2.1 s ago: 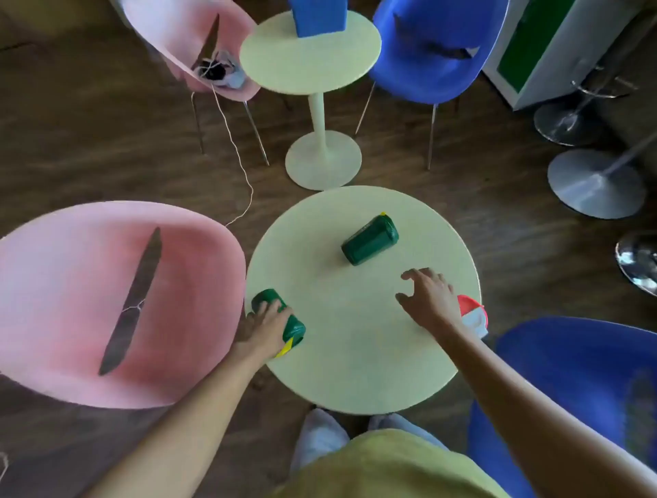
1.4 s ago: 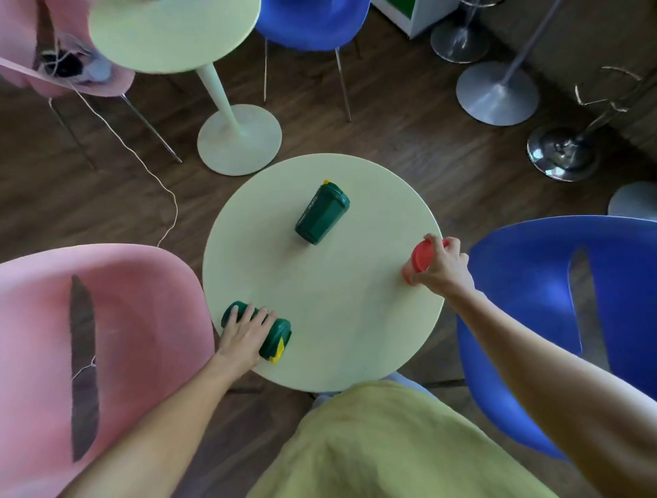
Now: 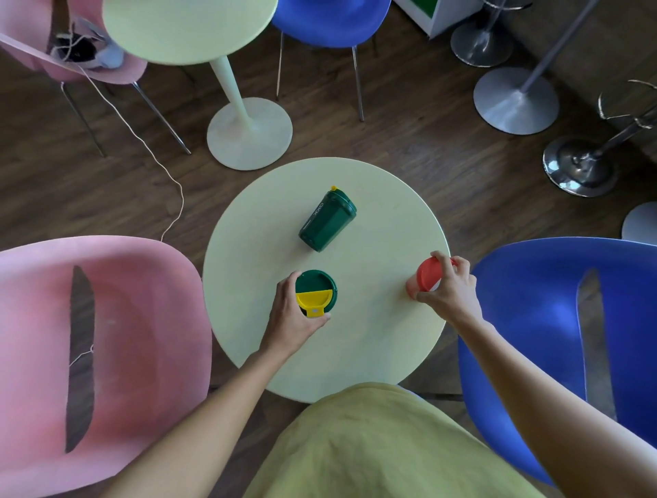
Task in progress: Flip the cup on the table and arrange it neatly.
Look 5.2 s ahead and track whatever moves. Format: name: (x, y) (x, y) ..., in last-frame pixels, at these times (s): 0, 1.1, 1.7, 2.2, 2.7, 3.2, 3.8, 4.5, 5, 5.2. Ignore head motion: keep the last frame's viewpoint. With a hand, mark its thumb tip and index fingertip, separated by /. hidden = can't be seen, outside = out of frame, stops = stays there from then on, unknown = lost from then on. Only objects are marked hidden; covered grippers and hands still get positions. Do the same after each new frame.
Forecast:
green cup with yellow-tabbed lid: (315, 294) (315, 294) (315, 294) (317, 290) (309, 285) (302, 270) (305, 267) (302, 269) stops
red cup with white-tabbed lid: (429, 277) (354, 257) (360, 269) (361, 270) (354, 277) (342, 282) (335, 287) (334, 294) stops
left hand: (328, 315)/(298, 272) (314, 296)/(298, 285) (315, 295)/(299, 284) (337, 308)/(300, 275) (327, 306)/(296, 264) (290, 298)/(311, 254) (283, 285)/(319, 254) (289, 294)/(312, 251) (293, 295)/(304, 244) (294, 294)/(304, 246)
right hand: (414, 293)/(433, 254) (361, 283)/(349, 232) (350, 298)/(365, 246) (352, 298)/(365, 245) (343, 303)/(362, 253) (328, 310)/(350, 259) (321, 312)/(347, 265) (319, 320)/(348, 273) stops

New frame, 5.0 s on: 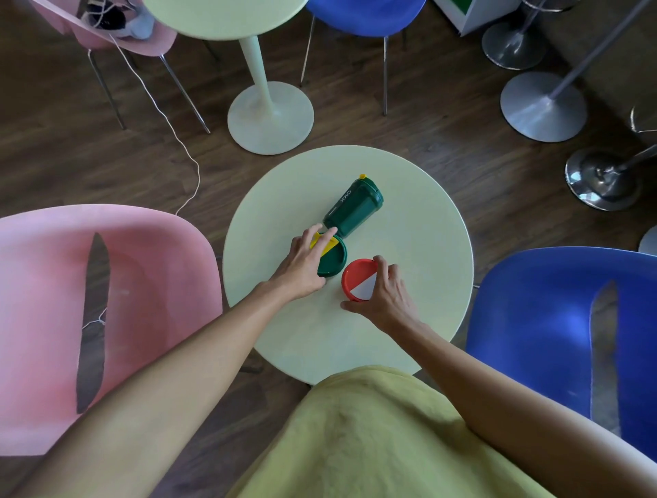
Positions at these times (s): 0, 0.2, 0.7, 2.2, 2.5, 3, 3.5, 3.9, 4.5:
green cup with yellow-tabbed lid: (353, 206) (353, 206) (353, 206) (353, 206) (335, 189) (346, 208) (363, 221) (364, 221) (359, 228)
left hand: (317, 278)/(332, 229) (318, 278)/(332, 231) (320, 276)/(331, 227) (314, 254)/(307, 249) (313, 256)/(305, 250) (313, 254)/(306, 249) (314, 254)/(306, 249) (320, 252)/(305, 245) (316, 263)/(299, 255)
right hand: (341, 306)/(374, 259) (343, 307)/(371, 260) (344, 308)/(370, 255) (351, 207)/(355, 175) (353, 203)/(329, 173) (356, 231)/(335, 193) (367, 254)/(332, 212) (357, 229)/(351, 210) (353, 234)/(344, 215)

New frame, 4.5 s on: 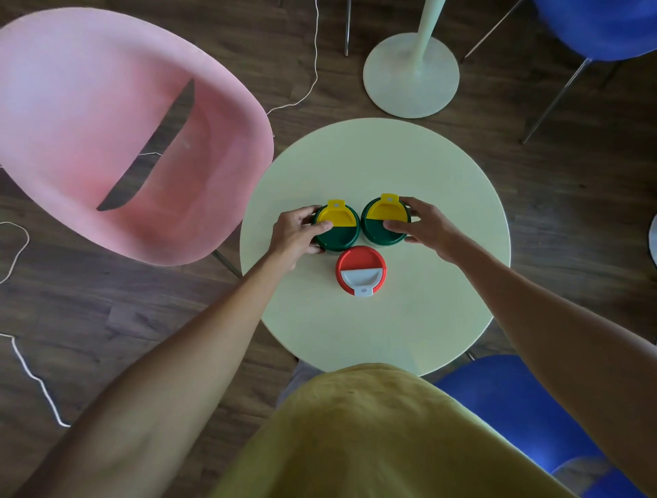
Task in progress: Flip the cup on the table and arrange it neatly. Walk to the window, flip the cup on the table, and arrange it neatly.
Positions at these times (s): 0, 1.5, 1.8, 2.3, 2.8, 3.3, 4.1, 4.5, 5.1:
green cup with yellow-tabbed lid: (386, 221) (388, 241) (388, 241) hidden hidden hidden hidden hidden hidden
left hand: (331, 226)/(324, 209) (397, 229)/(408, 226) (457, 352)/(473, 355) outside outside unknown
right hand: (383, 224)/(391, 203) (458, 253)/(462, 248) (505, 420)/(500, 409) outside unknown

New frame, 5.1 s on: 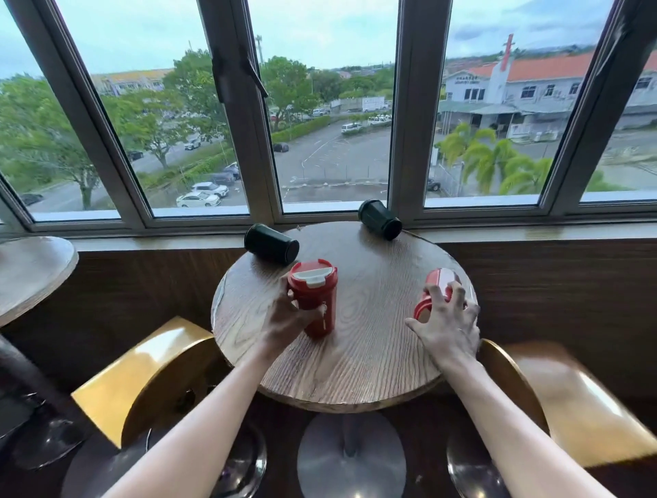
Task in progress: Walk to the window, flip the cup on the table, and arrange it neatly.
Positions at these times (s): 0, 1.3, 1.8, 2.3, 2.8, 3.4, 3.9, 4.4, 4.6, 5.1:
red cup with white-tabbed lid: (314, 298) (316, 296) (315, 294) (314, 293) (312, 292) (343, 256) stops
red cup with white-tabbed lid: (436, 293) (364, 289) stops
green cup with yellow-tabbed lid: (380, 220) (380, 220) (380, 220) (380, 220) (380, 220) (380, 220) (380, 220) (378, 219) (374, 219) (362, 214)
left hand: (327, 312)/(302, 274) (327, 316)/(304, 276) (325, 316)/(304, 276) (326, 316)/(303, 276) (324, 313)/(301, 271) (296, 319)/(293, 280) (324, 219)/(326, 215) (363, 244)/(338, 239) (359, 253)/(328, 253) (356, 253)/(327, 252)
right hand: (404, 322)/(426, 289) (342, 282)/(368, 243) (356, 310)/(366, 273) (368, 311)/(365, 262) (365, 311)/(362, 266) (388, 322)/(367, 289) (397, 251)/(394, 245) (370, 215)/(385, 202) (368, 222)/(383, 204) (368, 229)/(377, 207)

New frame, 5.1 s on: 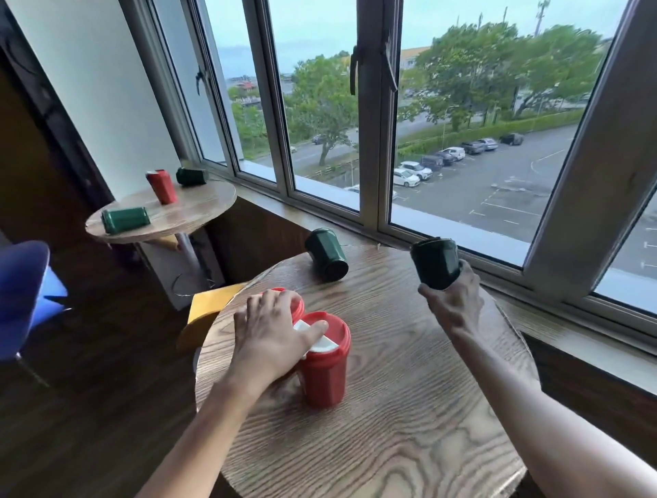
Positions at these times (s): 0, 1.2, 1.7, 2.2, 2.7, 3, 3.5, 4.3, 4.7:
green cup with yellow-tabbed lid: (437, 263) (377, 314) (376, 317) (370, 319) (363, 319) (363, 321) (363, 317) (367, 322) (370, 316)
left hand: (325, 315)/(303, 295) (325, 315)/(303, 297) (325, 315)/(302, 295) (324, 315)/(301, 296) (325, 315)/(302, 298) (325, 315)/(301, 296) (325, 315)/(300, 295) (326, 316)/(301, 299) (298, 259)/(284, 252)
right hand: (419, 287)/(456, 263) (366, 334)/(387, 275) (373, 331)/(382, 284) (379, 329)/(361, 287) (364, 335)/(352, 292) (360, 334)/(351, 291) (355, 333)/(355, 291) (359, 334)/(358, 295) (360, 273)/(363, 264)

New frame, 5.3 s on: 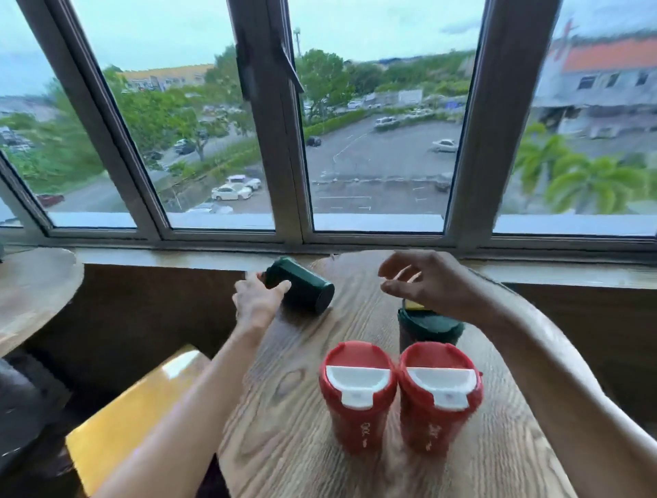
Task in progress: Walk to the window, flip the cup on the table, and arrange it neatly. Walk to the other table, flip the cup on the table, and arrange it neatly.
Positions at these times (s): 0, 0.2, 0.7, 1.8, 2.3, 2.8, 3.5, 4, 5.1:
green cup with yellow-tabbed lid: (300, 285) (299, 285) (302, 281) (351, 308) (357, 314) (355, 316) (351, 319) (351, 319) hidden
left hand: (288, 281)/(260, 276) (291, 271)/(261, 284) (306, 261)/(273, 268) (352, 339)/(349, 279) (353, 325)/(366, 280) (351, 327)/(365, 283) (354, 269)/(354, 265) (195, 269)/(197, 269) outside
right hand: (381, 287)/(378, 278) (405, 297)/(406, 285) (415, 298)/(416, 284) (415, 299)/(415, 284) (415, 300)/(414, 287) (415, 301)/(413, 287) (412, 279)/(412, 270) (221, 269)/(222, 262) outside

